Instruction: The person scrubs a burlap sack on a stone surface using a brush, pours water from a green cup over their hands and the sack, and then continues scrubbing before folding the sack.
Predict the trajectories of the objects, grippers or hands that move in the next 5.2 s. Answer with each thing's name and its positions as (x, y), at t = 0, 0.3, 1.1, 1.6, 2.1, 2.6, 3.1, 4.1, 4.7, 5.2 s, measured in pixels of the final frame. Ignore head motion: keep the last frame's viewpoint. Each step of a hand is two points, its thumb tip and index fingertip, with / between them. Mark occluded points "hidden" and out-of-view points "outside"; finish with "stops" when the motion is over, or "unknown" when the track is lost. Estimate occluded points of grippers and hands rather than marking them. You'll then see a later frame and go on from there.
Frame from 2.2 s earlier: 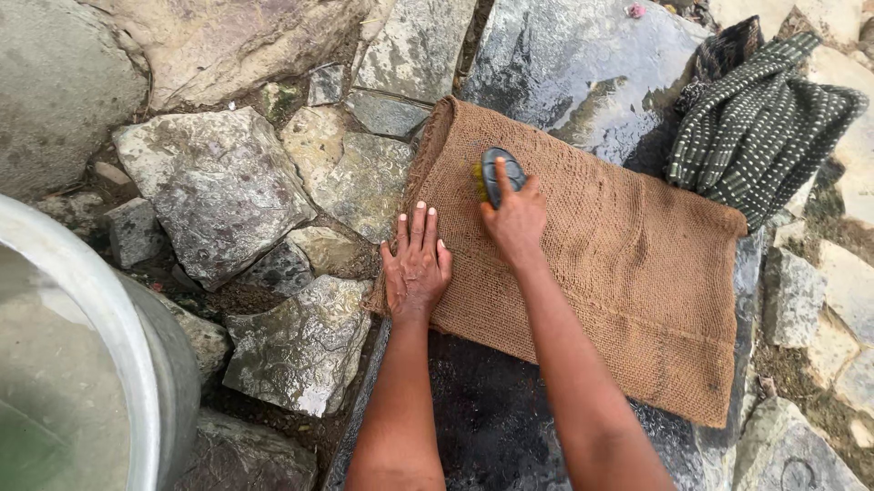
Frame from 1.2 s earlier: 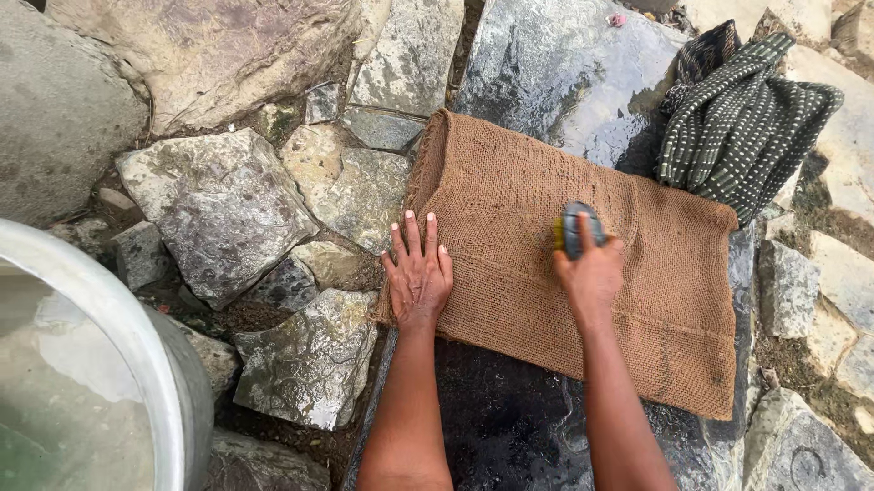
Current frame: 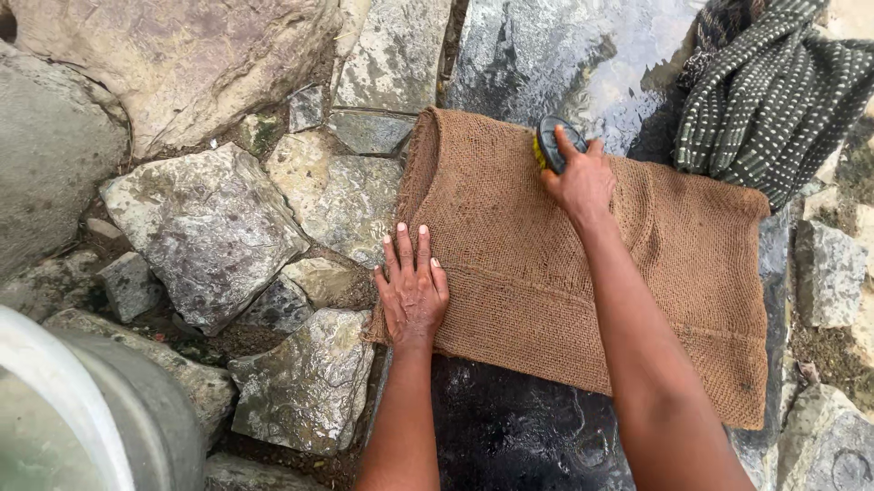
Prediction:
grey scrub brush with yellow bristles: (557, 145) (443, 188) (625, 249) (517, 266) (451, 248) (458, 277) (581, 311) (539, 348) (519, 323) (454, 289)
left hand: (431, 262)/(421, 225) (432, 264)/(421, 227) (435, 257)/(423, 221) (433, 264)/(425, 228) (427, 273)/(403, 231) (425, 264)/(426, 226) (423, 264)/(423, 227) stops
right hand: (540, 184)/(548, 136) (460, 224)/(430, 184) (591, 271)/(627, 234) (498, 299)/(523, 249) (438, 282)/(459, 235) (440, 311)/(471, 258) (546, 339)/(594, 301) (510, 380)/(551, 328) (495, 358)/(527, 305) (442, 330)/(468, 273)

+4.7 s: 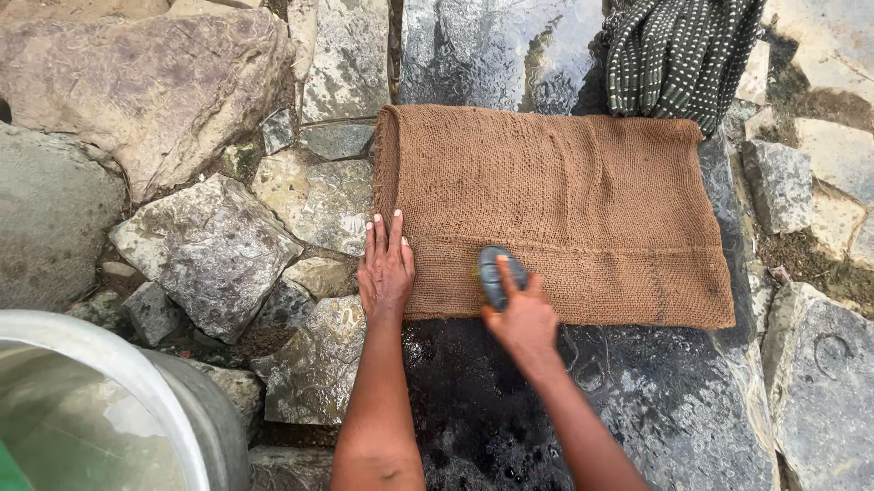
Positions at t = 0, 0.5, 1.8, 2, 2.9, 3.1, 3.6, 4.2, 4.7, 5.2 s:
grey scrub brush with yellow bristles: (500, 276) (434, 257) (587, 248) (597, 251) (606, 245) (603, 240) (534, 217) (504, 200) (487, 211) (665, 198)
left hand: (402, 242)/(395, 210) (400, 244)/(394, 214) (403, 235)/(384, 214) (409, 186)/(387, 182) (431, 234)/(403, 204) (436, 235)/(407, 206) (430, 238)/(415, 208) stops
right hand: (486, 312)/(503, 258) (432, 296)/(443, 240) (562, 271)/(594, 227) (572, 270)/(618, 235) (581, 266)/(629, 234) (575, 262)/(618, 227) (527, 256)/(539, 209) (499, 237)/(505, 188) (483, 246)/(487, 196) (637, 222)/(673, 184)

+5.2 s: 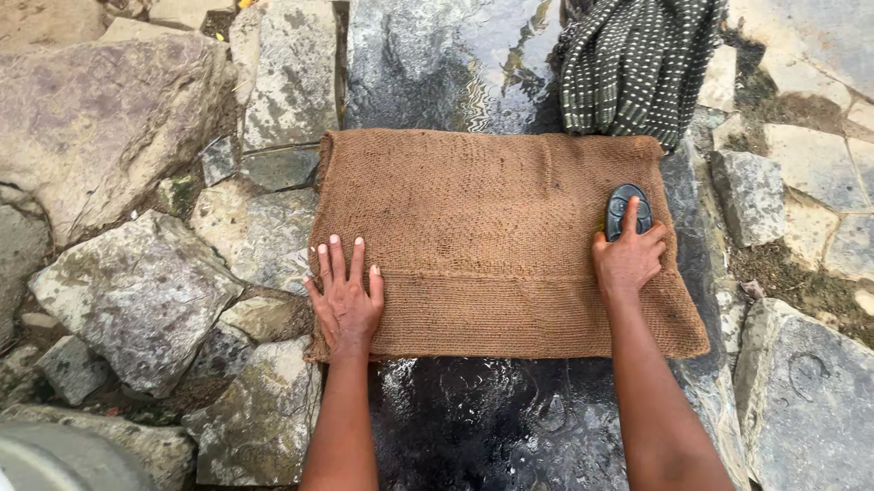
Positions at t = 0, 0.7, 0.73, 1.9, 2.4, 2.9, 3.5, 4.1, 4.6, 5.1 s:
grey scrub brush with yellow bristles: (628, 214) (630, 210) (628, 210) (630, 209) (626, 205) (627, 173) (574, 154) (525, 141) (449, 150) (445, 183)
left hand: (373, 267)/(357, 237) (527, 159)/(520, 130) (506, 147)/(495, 116) (388, 191)/(374, 162) (401, 201)/(389, 164) stops
right hand: (600, 239)/(636, 200) (605, 234)/(645, 196) (606, 234)/(645, 196) (603, 234)/(642, 193) (599, 221)/(639, 184) (602, 199)/(632, 158) (556, 182)/(581, 138) (515, 165)/(530, 124) (442, 187)/(451, 138) (434, 219)/(444, 167)

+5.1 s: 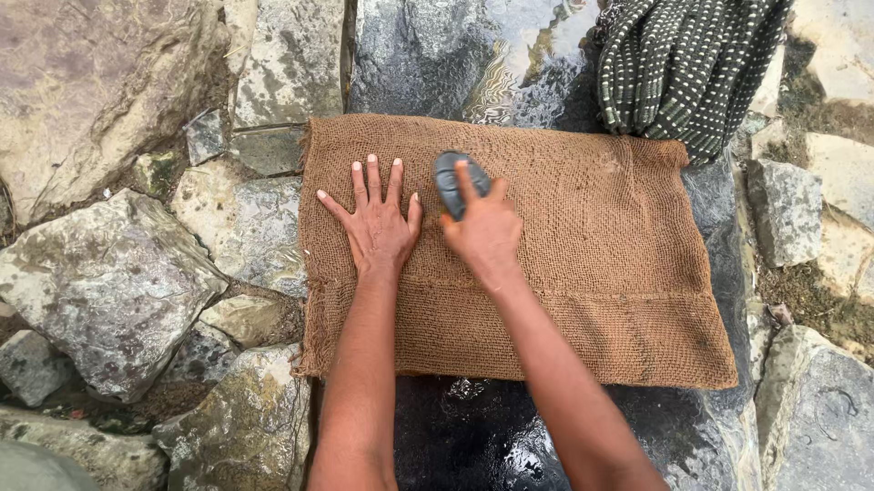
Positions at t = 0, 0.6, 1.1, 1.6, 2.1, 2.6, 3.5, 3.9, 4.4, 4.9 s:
grey scrub brush with yellow bristles: (462, 183) (488, 197) (578, 215) (580, 215) (563, 222) (585, 253) (431, 261) (581, 262) (546, 246) (421, 232)
left hand: (414, 195)/(394, 160) (402, 192)/(390, 160) (402, 191)/(390, 160) (410, 253)/(392, 211) (380, 271)/(358, 232) (374, 272)/(359, 231) (372, 269)/(357, 227) unknown
right hand: (446, 223)/(461, 165) (472, 236)/(495, 179) (548, 243)/(592, 197) (551, 242)/(593, 197) (534, 249)/(569, 207) (556, 281)/(595, 235) (416, 303)/(436, 242) (547, 285)/(585, 240) (525, 279)/(561, 227) (410, 272)/(420, 209)

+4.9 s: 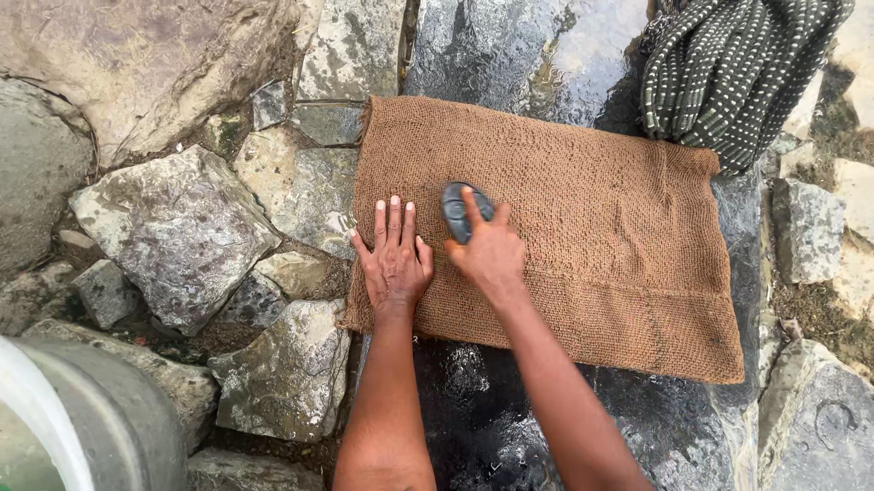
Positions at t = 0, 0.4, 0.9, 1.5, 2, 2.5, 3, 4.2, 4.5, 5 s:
grey scrub brush with yellow bristles: (467, 211) (598, 216) (616, 203) (559, 172) (427, 175) (442, 160) (596, 128) (562, 142) (557, 174) (643, 222)
left hand: (417, 241)/(409, 202) (417, 239)/(408, 201) (416, 239)/(406, 200) (414, 239)/(403, 201) (418, 232)/(385, 197) stops
right hand: (452, 247)/(469, 191) (573, 243)/(613, 205) (591, 225)/(629, 193) (539, 202)/(570, 153) (427, 214)/(430, 160) (444, 198)/(457, 145) (572, 152)/(606, 121) (547, 169)/(579, 131) (538, 205)/(570, 166) (613, 246)/(653, 218)

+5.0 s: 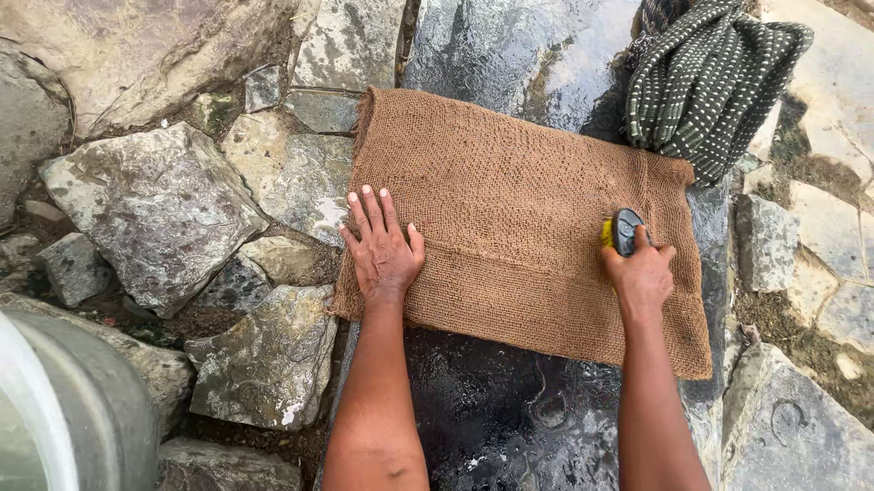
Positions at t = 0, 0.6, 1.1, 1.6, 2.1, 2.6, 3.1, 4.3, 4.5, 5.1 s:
grey scrub brush with yellow bristles: (625, 232) (591, 269) (483, 283) (486, 291) (626, 335) (587, 297) (458, 276) (497, 310) (486, 305) (430, 287)
right hand: (597, 253)/(634, 229) (573, 292)/(609, 261) (465, 321)/(495, 270) (464, 326)/(498, 273) (594, 353)/(642, 325) (564, 323)/(602, 283) (449, 312)/(478, 259) (480, 347)/(512, 293) (471, 342)/(495, 286) (423, 327)/(447, 265)

